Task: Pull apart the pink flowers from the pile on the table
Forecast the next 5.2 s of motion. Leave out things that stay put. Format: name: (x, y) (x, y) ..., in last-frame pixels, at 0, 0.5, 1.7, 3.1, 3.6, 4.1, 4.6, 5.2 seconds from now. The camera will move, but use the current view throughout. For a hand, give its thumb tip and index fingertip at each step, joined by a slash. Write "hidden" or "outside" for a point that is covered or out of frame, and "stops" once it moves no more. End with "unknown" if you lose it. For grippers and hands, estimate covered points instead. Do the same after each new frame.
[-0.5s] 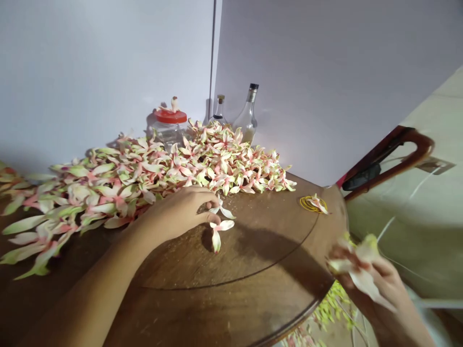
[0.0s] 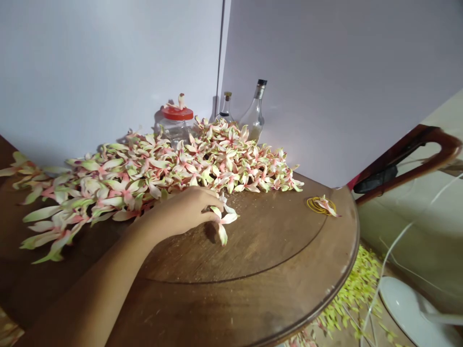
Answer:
layered pink and green three-petal flower: (223, 223) (227, 185) (215, 171) (221, 186) (223, 186) (219, 190) (219, 190) (220, 186)
left hand: (221, 214)/(225, 222) (220, 185)/(219, 188) (207, 169)/(208, 169) (167, 146)/(210, 150) (172, 151)/(205, 172) (223, 185)/(220, 175) (220, 181)/(222, 179) (211, 188)/(214, 191)

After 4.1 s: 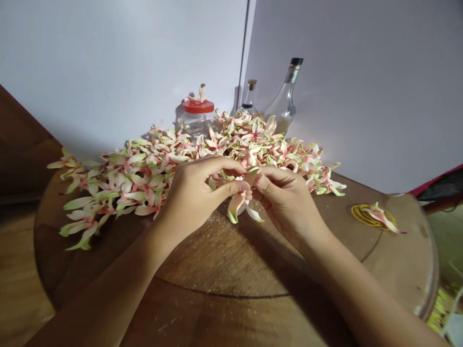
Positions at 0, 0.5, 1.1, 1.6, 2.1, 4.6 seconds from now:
layered pink and green three-petal flower: (243, 191) (243, 190) (243, 186) (246, 179) (244, 175) (260, 160)
left hand: (248, 185)/(245, 173) (244, 180)/(246, 178) (233, 188)/(237, 192) (233, 167)/(236, 166) (245, 184)/(238, 178) unknown
right hand: (252, 177)/(249, 187) (251, 177)/(248, 183) (242, 193)/(238, 182) (255, 176)/(252, 171) (246, 180)/(257, 178) (271, 164)/(272, 155)

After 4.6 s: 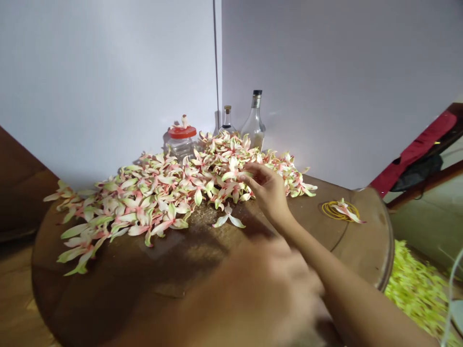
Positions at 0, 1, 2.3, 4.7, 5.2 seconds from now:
layered pink and green three-petal flower: (234, 174) (219, 193) (219, 193) (235, 179) (223, 192)
right hand: (242, 177)/(243, 170) (224, 190)/(224, 183) (224, 188)/(223, 183) (247, 174)/(249, 177) (225, 190)/(228, 187)

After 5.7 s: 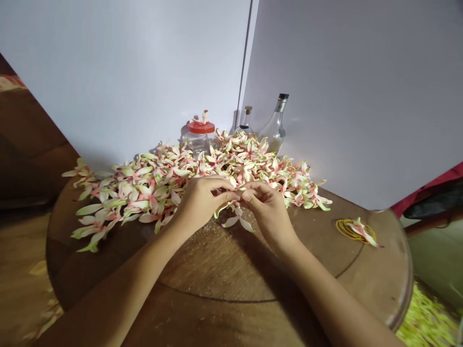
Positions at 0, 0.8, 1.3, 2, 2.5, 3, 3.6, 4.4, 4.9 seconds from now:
layered pink and green three-petal flower: (237, 196) (239, 187) (250, 187) (246, 195) (229, 200) (232, 199) (229, 200) (231, 195) (247, 180)
left hand: (238, 195)/(239, 195) (195, 163)/(199, 166) unknown
right hand: (241, 192)/(243, 191) (253, 184)/(260, 181) (263, 180)/(267, 176) (239, 198)/(238, 199) (235, 194)/(234, 200) (231, 201)/(235, 194) (231, 199)/(231, 193) (232, 201)/(232, 187) (260, 179)/(261, 172)

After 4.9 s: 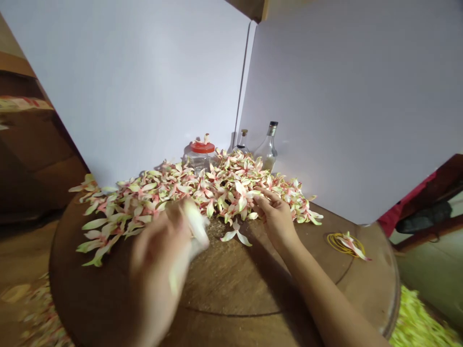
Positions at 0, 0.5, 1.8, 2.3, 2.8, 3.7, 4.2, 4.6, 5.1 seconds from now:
layered pink and green three-petal flower: (244, 196) (239, 202) (237, 206) (250, 194) (240, 205) (231, 211) (233, 209) (235, 210) (242, 196)
right hand: (255, 195)/(257, 188) (250, 200)/(251, 195) (240, 207)/(241, 198) (259, 194)/(262, 193) (249, 200)/(253, 202) (234, 211)/(235, 207) (233, 212)/(234, 207) (235, 212)/(238, 203) (250, 199)/(253, 200)

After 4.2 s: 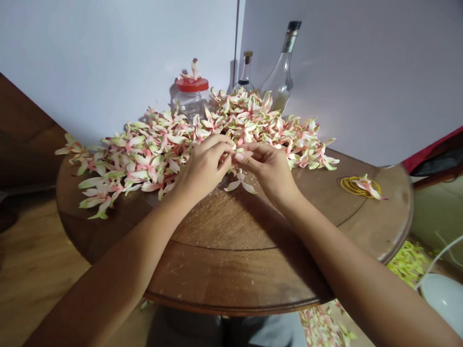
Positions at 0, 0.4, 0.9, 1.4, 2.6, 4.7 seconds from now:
layered pink and green three-petal flower: (235, 154) (238, 157) (247, 140) (233, 151) (235, 161) (242, 150)
left hand: (230, 154)/(235, 155) (211, 138)/(214, 144) unknown
right hand: (236, 155)/(237, 151) (238, 158)/(242, 149) (257, 142)/(260, 143) (246, 147)/(246, 150) (240, 153)/(238, 160) (252, 143)/(251, 148)

